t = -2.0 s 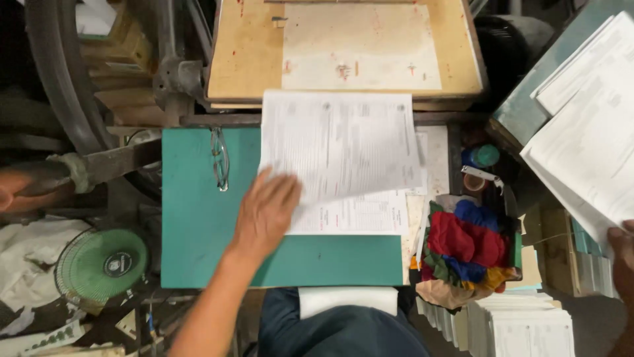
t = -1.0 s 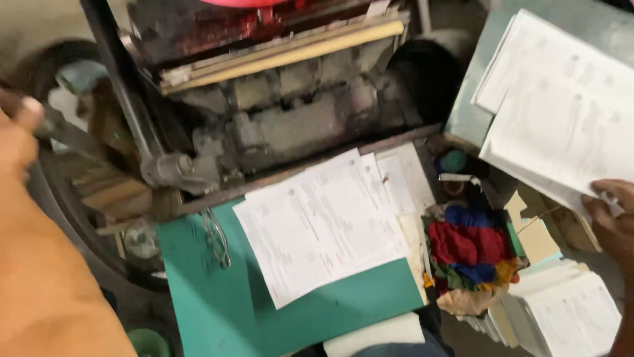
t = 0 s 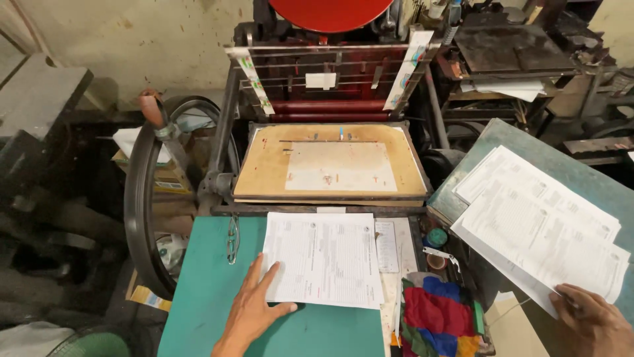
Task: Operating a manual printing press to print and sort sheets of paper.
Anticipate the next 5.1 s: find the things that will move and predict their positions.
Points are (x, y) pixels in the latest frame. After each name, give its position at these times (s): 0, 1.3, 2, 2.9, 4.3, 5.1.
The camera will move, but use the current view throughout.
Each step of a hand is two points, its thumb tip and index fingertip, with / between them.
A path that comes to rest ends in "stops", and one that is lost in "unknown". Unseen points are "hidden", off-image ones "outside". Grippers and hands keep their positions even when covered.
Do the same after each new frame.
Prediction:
printed paper sheet: (322, 260) (308, 248) (308, 248) (308, 248) (308, 248) hidden
printed paper sheet: (543, 243) (455, 198) (304, 133) hidden (296, 232) (304, 256)
printed paper sheet: hidden hidden hidden (512, 231) (319, 151) (322, 146)
left hand: (293, 309)/(276, 262) (207, 152)/(197, 136) (174, 117)/(161, 100) (187, 252)/(166, 244) (268, 286)/(270, 272) (271, 309)/(249, 284)
right hand: (558, 313)/(552, 296) (506, 261)/(494, 249) (361, 161)/(356, 160) (517, 294)/(548, 277) (354, 162)/(350, 147) (520, 304)/(542, 285)

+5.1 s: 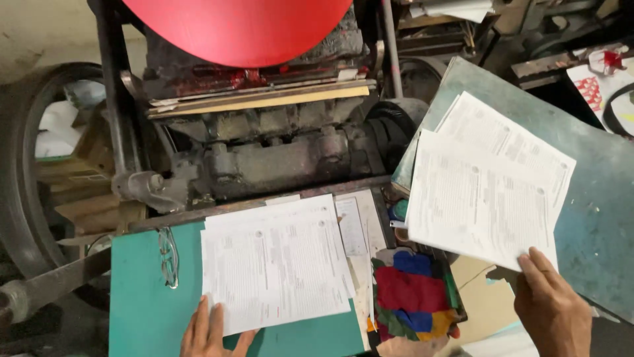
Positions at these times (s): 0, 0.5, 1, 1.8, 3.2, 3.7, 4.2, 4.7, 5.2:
press lever with orange handle: (15, 300) (15, 300) (15, 300) (15, 300) (15, 300) (50, 220) (83, 144) (28, 146) (28, 146)
ink knife with green handle: hidden hidden hidden hidden hidden hidden hidden (496, 290) (444, 317)
printed paper sheet: (275, 270) (242, 261) (242, 261) hidden hidden hidden hidden hidden hidden
printed paper sheet: (270, 132) (272, 129) (256, 217) (286, 259) hidden hidden hidden hidden hidden
printed paper sheet: (480, 203) (506, 200) (298, 135) hidden (289, 257) stops
printed paper sheet: hidden hidden hidden (481, 205) hidden (496, 199) stops
left hand: (249, 332)/(217, 311) (305, 209)/(287, 181) (234, 258)/(239, 242) (266, 326)/(233, 278) (254, 320)/(231, 277) unknown
right hand: (509, 278)/(530, 254) (556, 259)/(553, 244) (343, 136)/(332, 136) (511, 280)/(527, 255) unknown

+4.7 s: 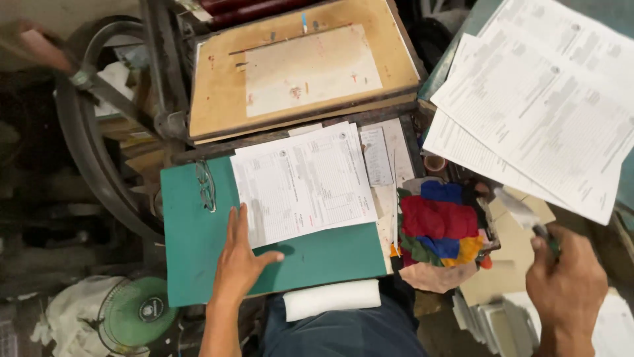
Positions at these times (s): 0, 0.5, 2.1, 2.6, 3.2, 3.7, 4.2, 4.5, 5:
ink knife with green handle: (530, 220) (464, 250) outside outside outside (460, 214) hidden hidden hidden
white foam pad: (332, 299) (332, 299) hidden hidden (186, 237) (329, 326) (352, 313) hidden hidden
left hand: (284, 260)/(241, 203) (312, 299)/(301, 269) unknown
right hand: (538, 242)/(551, 244) (475, 263)/(481, 248) outside outside outside (452, 220)/(476, 224) (455, 199)/(471, 195) (440, 191)/(434, 166) (437, 181)/(430, 159)

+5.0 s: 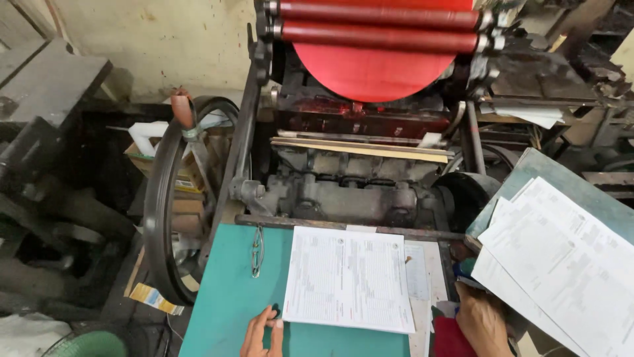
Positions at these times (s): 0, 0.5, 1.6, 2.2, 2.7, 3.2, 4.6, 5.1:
printed paper sheet: (565, 270) (565, 270) (565, 270) (561, 269) (549, 276) (537, 257) hidden hidden
left hand: (279, 322)/(268, 307) (276, 324)/(267, 311) outside/(338, 351) outside (320, 292)/(317, 276) (244, 155)/(239, 145) unknown
right hand: (467, 305)/(461, 283) (470, 302)/(465, 290) (582, 341)/(598, 328) (590, 341)/(595, 341) outside/(573, 349) (538, 304)/(531, 293) (554, 338)/(575, 324) outside/(581, 350)

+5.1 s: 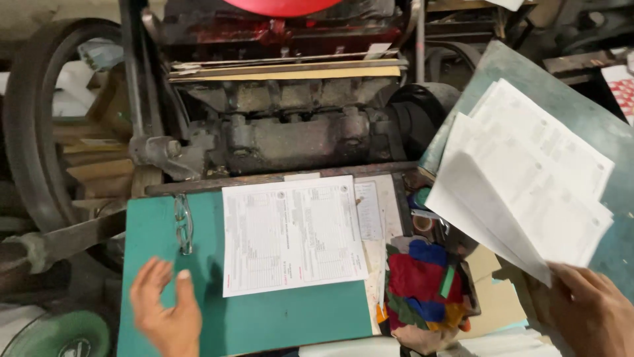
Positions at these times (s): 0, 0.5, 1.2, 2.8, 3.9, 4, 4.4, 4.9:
printed paper sheet: hidden (302, 113) (291, 235) (307, 229) hidden hidden hidden hidden
printed paper sheet: (525, 198) (424, 161) (298, 115) (304, 111) (293, 233) (295, 231) stops
printed paper sheet: hidden hidden hidden hidden (507, 197) (507, 197) (511, 201) (391, 154)
left hand: (183, 272)/(165, 263) (302, 161)/(287, 133) (251, 297)/(244, 275) (307, 161)/(286, 125) (269, 294)/(237, 256) (267, 292)/(238, 255) (270, 294)/(233, 248) (305, 161)/(280, 131)

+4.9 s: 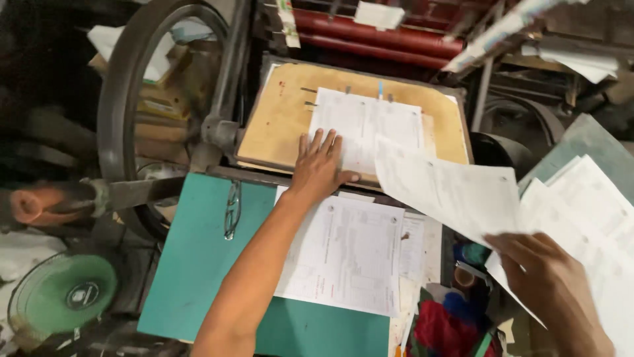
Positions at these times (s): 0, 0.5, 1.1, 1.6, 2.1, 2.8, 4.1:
printed paper sheet: (365, 129) (326, 237) (334, 248) (343, 250) (343, 250) hidden hidden
printed paper sheet: (448, 193) (362, 122) hidden hidden (372, 129) (328, 247) (344, 252)
printed paper sheet: hidden hidden (572, 269) (581, 274) (460, 196) (360, 127) (392, 111)
left hand: (355, 176)/(337, 139) (263, 269)/(271, 250) (293, 302)/(273, 254) (297, 296)/(273, 245) (360, 182)/(348, 142) (277, 298)/(265, 264) (319, 228)/(309, 204)
right hand: (504, 256)/(490, 240) (407, 143)/(398, 137) (544, 328)/(592, 316) outside (514, 270)/(506, 257) (404, 163)/(392, 140) (590, 350)/(585, 339)

